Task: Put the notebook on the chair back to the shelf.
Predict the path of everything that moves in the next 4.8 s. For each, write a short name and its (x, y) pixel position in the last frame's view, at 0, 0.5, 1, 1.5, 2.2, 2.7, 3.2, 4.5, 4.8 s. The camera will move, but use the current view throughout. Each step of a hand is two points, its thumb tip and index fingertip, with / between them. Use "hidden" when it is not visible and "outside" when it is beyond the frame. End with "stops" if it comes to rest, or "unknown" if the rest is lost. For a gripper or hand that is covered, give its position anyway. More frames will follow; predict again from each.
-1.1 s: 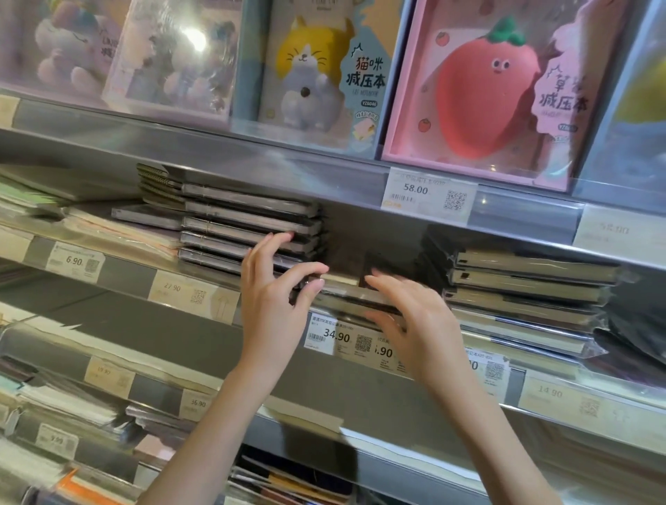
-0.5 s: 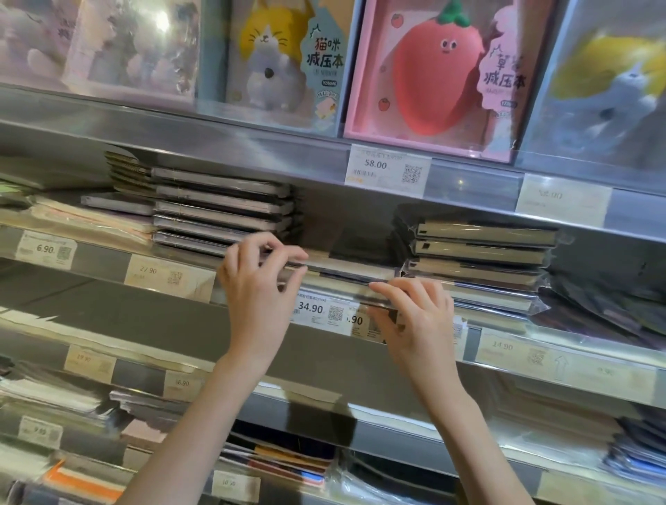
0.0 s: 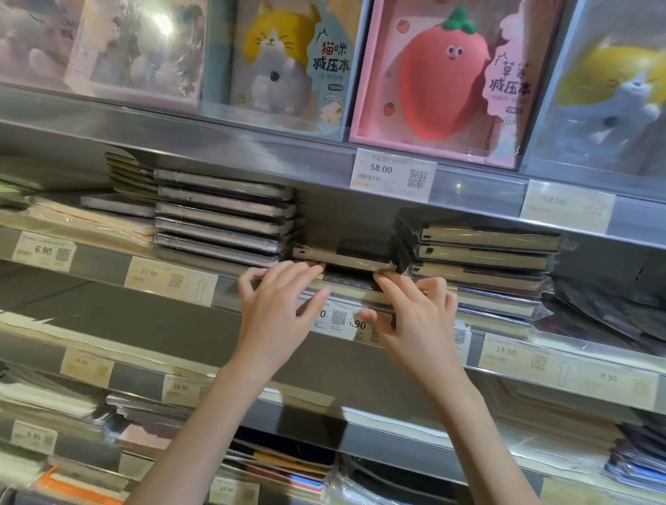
plastic-wrapped dark notebook with cream edges: (343, 258) (343, 262) (346, 265) (346, 274) (325, 266) stops
left hand: (326, 286)/(323, 269) (325, 286)/(321, 275) (337, 279)/(316, 262) (324, 272)/(325, 257) (410, 295)/(410, 281) (420, 296)/(422, 285) (427, 275)/(403, 263) (422, 224)/(398, 237) (440, 245)/(401, 246)
right hand: (361, 304)/(377, 279) (360, 307)/(373, 286) (337, 282)/(380, 259) (356, 297)/(372, 264) (501, 342)/(520, 320) (509, 332)/(515, 326) (543, 308)/(552, 295) (524, 248)/(535, 223) (499, 276)/(548, 221)

